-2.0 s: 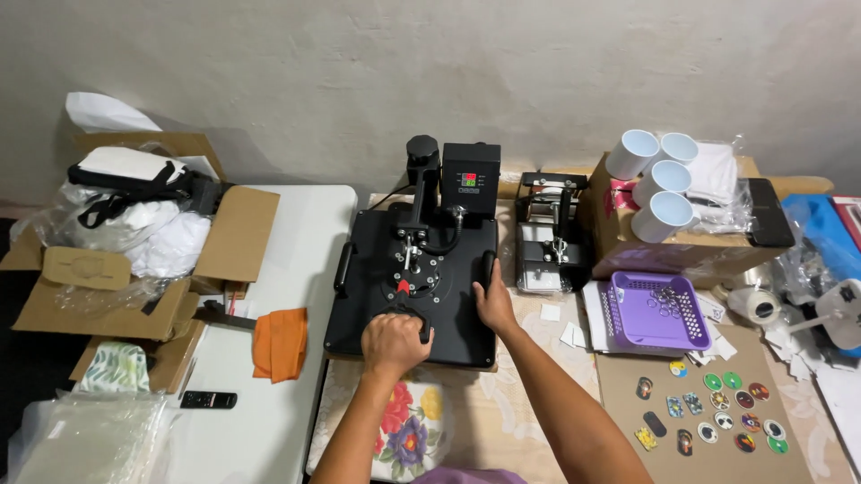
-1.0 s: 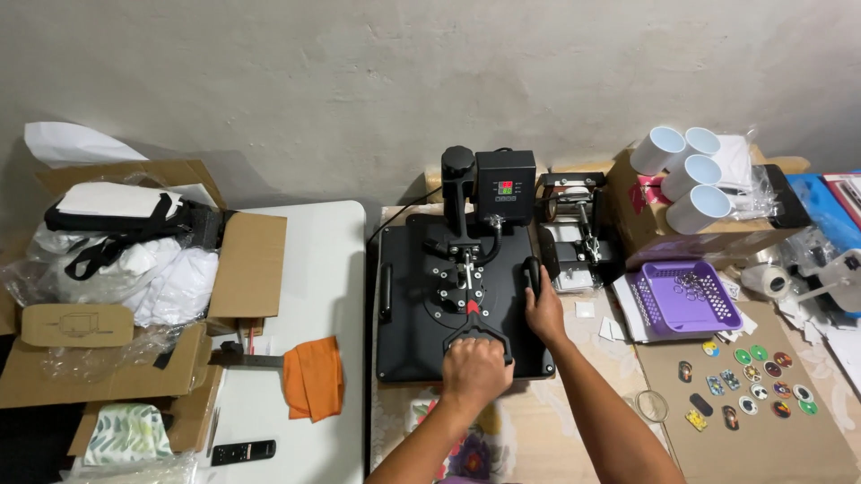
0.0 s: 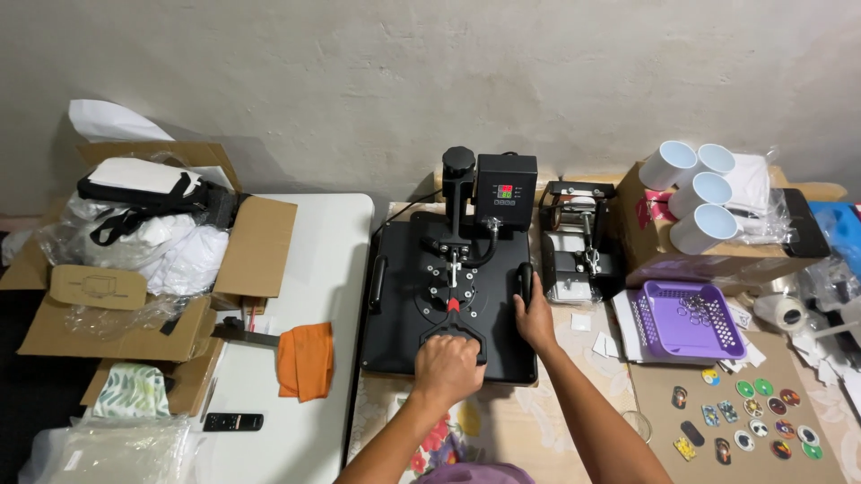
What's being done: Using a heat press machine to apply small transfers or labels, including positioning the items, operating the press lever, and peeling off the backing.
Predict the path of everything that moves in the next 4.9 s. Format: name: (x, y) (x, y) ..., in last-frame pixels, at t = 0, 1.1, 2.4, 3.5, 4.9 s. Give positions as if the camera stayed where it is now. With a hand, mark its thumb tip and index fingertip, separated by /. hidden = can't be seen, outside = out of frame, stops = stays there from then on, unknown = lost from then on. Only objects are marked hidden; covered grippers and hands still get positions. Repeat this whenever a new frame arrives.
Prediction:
black swing-away heat press top with lever: (451, 292) (462, 287) (394, 248) (382, 220) (382, 220)
brown Teflon sheet: hidden hidden (486, 309) (459, 316) (465, 475)
left hand: (479, 363)/(467, 360) (498, 183)/(480, 164) (397, 321)/(400, 300) (376, 356)/(369, 351) (367, 435)/(371, 446)
right hand: (516, 294)/(536, 271) (521, 290)/(539, 266) (425, 333)/(429, 303) (544, 352)/(544, 354) (569, 437)/(557, 438)

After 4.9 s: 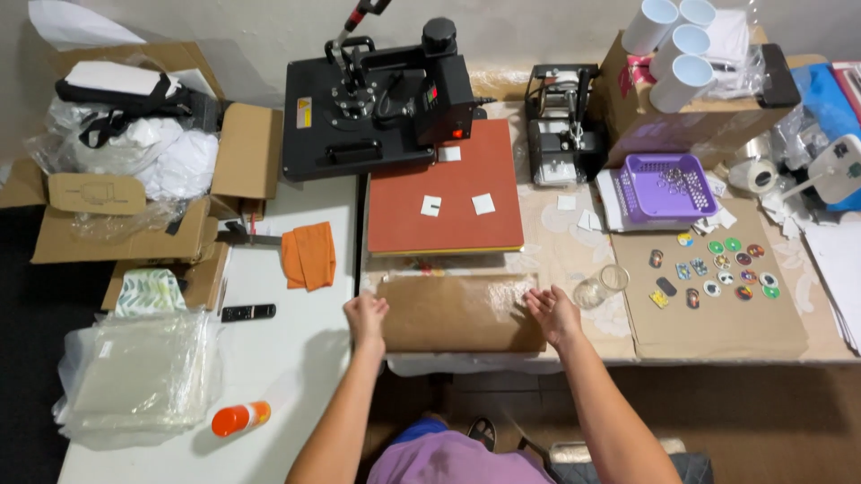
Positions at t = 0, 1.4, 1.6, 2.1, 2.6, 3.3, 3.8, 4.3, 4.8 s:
small white transfer paper with dark tape: (430, 206) (441, 204) (464, 183) (490, 168) (484, 181) (508, 203) (615, 195) (695, 205) (677, 199)
left hand: (370, 292)/(374, 303) (438, 218)/(438, 202) (466, 207)/(462, 174) (488, 193)/(483, 151) (484, 205)/(472, 171) (504, 230)/(485, 205) (615, 227)/(596, 201) (698, 236)/(668, 211) (673, 231)/(644, 202)
right hand: (552, 286)/(543, 290) (503, 258)/(503, 261) (494, 218)/(494, 210) (501, 193)/(499, 177) (509, 212)/(494, 203) (521, 226)/(527, 216) (608, 217)/(629, 220) (684, 224)/(703, 226) (679, 212)/(689, 210)

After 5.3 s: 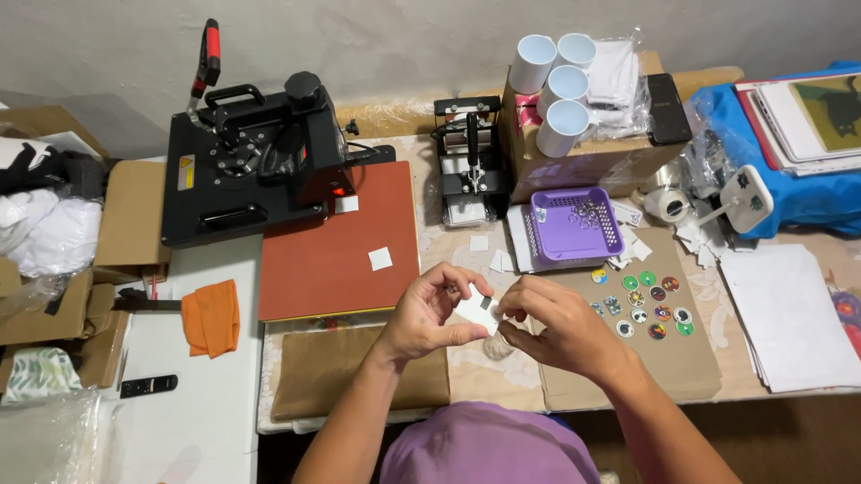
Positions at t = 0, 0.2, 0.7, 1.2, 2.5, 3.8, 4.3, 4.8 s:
small white transfer paper with dark tape: (479, 309) (496, 301) (591, 285) (640, 283) (669, 285) (569, 319) (665, 260) (635, 252)
left hand: (489, 336)/(466, 297) (512, 329)/(491, 287) (619, 308)/(599, 265) (672, 303)/(650, 263) (717, 293)/(722, 266) (585, 328)/(572, 305) (630, 331)/(621, 300) (559, 337)/(555, 320)
right hand: (498, 319)/(504, 316) (521, 313)/(520, 312) (626, 297)/(634, 295) (682, 293)/(693, 295) (681, 289)/(676, 288) (589, 292)/(587, 287) (680, 265)/(678, 262) (585, 300)/(582, 292)

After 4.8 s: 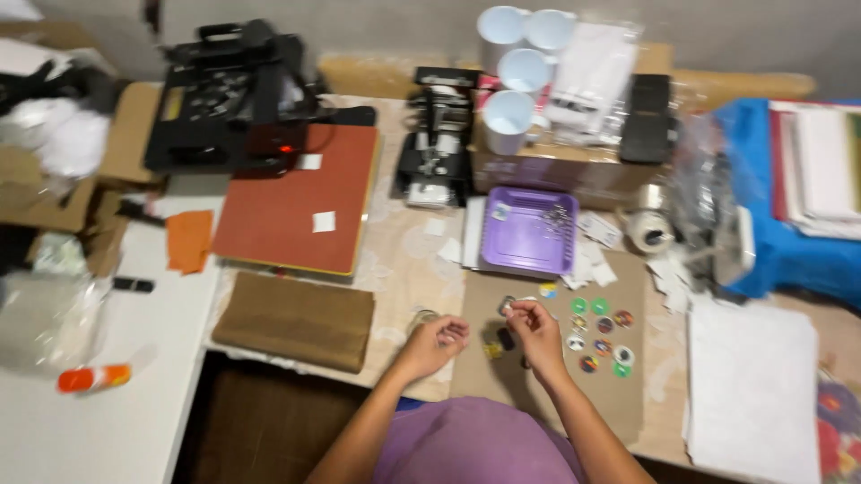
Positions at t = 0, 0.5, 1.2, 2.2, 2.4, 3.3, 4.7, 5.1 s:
small white square transfer paper: (324, 222) (324, 222) (324, 222) (324, 222) (324, 226) (291, 273) (495, 324) (500, 332)
left hand: (463, 343)/(467, 326) (314, 237)/(310, 230) (325, 165)/(314, 173) (317, 243)/(320, 217) (324, 240)/(320, 218) (289, 308)/(314, 269) (507, 357)/(518, 307) (507, 367)/(521, 318)
right hand: (510, 313)/(512, 304) (413, 312)/(414, 307) (359, 327)/(364, 325) (347, 329)/(350, 327) (339, 327)/(342, 324) (298, 281)/(303, 285) (512, 342)/(520, 348) (520, 339)/(530, 348)

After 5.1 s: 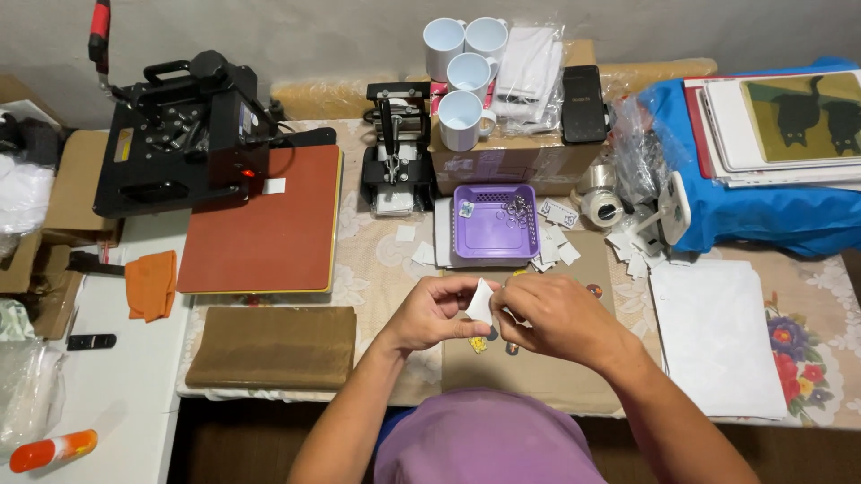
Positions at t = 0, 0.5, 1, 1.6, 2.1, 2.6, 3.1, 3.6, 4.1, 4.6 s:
small white square transfer paper: (480, 302) (484, 298) (514, 301) (527, 301) (536, 299) (553, 301) (543, 299) (471, 298) (475, 326) (483, 325)
round gold-patterned pendant: hidden hidden hidden hidden hidden hidden hidden (574, 321) (597, 310) (589, 316)
left hand: (491, 334)/(498, 287) (482, 307)/(508, 289) (504, 299)/(526, 287) (543, 331)/(530, 279) (547, 324)/(544, 278) (555, 321)/(561, 285) (547, 321)/(545, 287) (476, 306)/(464, 283) (478, 333)/(470, 311) (486, 333)/(479, 311)
right hand: (500, 305)/(510, 311) (514, 302)/(509, 315) (533, 322)/(529, 329) (547, 309)/(544, 306) (544, 307)/(546, 298) (558, 309)/(557, 305) (555, 303)/(556, 303) (579, 330)/(577, 327) (604, 316)/(605, 312) (603, 323)/(608, 314)

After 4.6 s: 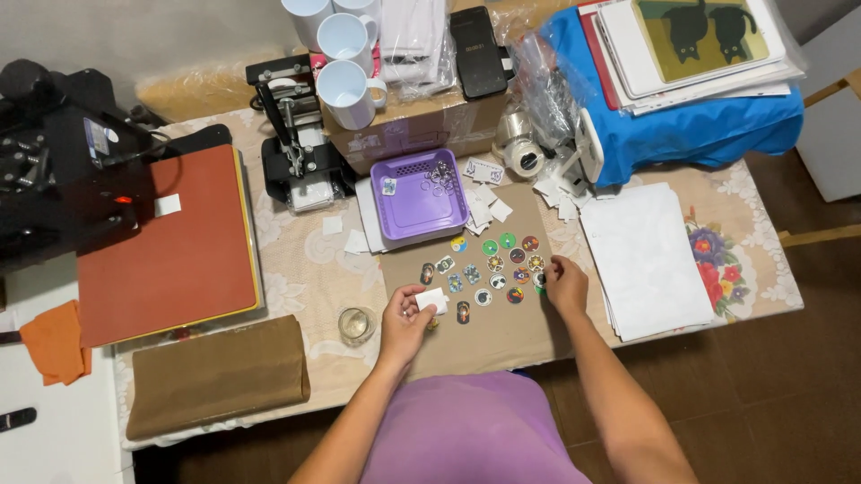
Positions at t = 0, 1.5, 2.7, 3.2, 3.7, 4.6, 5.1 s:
small white square transfer paper: (430, 301) (497, 214) hidden hidden hidden hidden hidden
small white rectangular transfer paper: (167, 204) (167, 204) (125, 211) (50, 263) outside outside (274, 436)
left hand: (434, 309)/(423, 289) (463, 308)/(456, 290) (208, 377)/(207, 376) (147, 330)/(150, 318) (166, 352)/(175, 288) (362, 423)/(346, 342) (374, 390)/(370, 322)
right hand: (549, 268)/(552, 259) (502, 225)/(512, 209) (173, 211)/(186, 192) (162, 259)/(170, 258) (202, 327)/(208, 313) (387, 399)/(380, 390) (386, 372)/(401, 384)

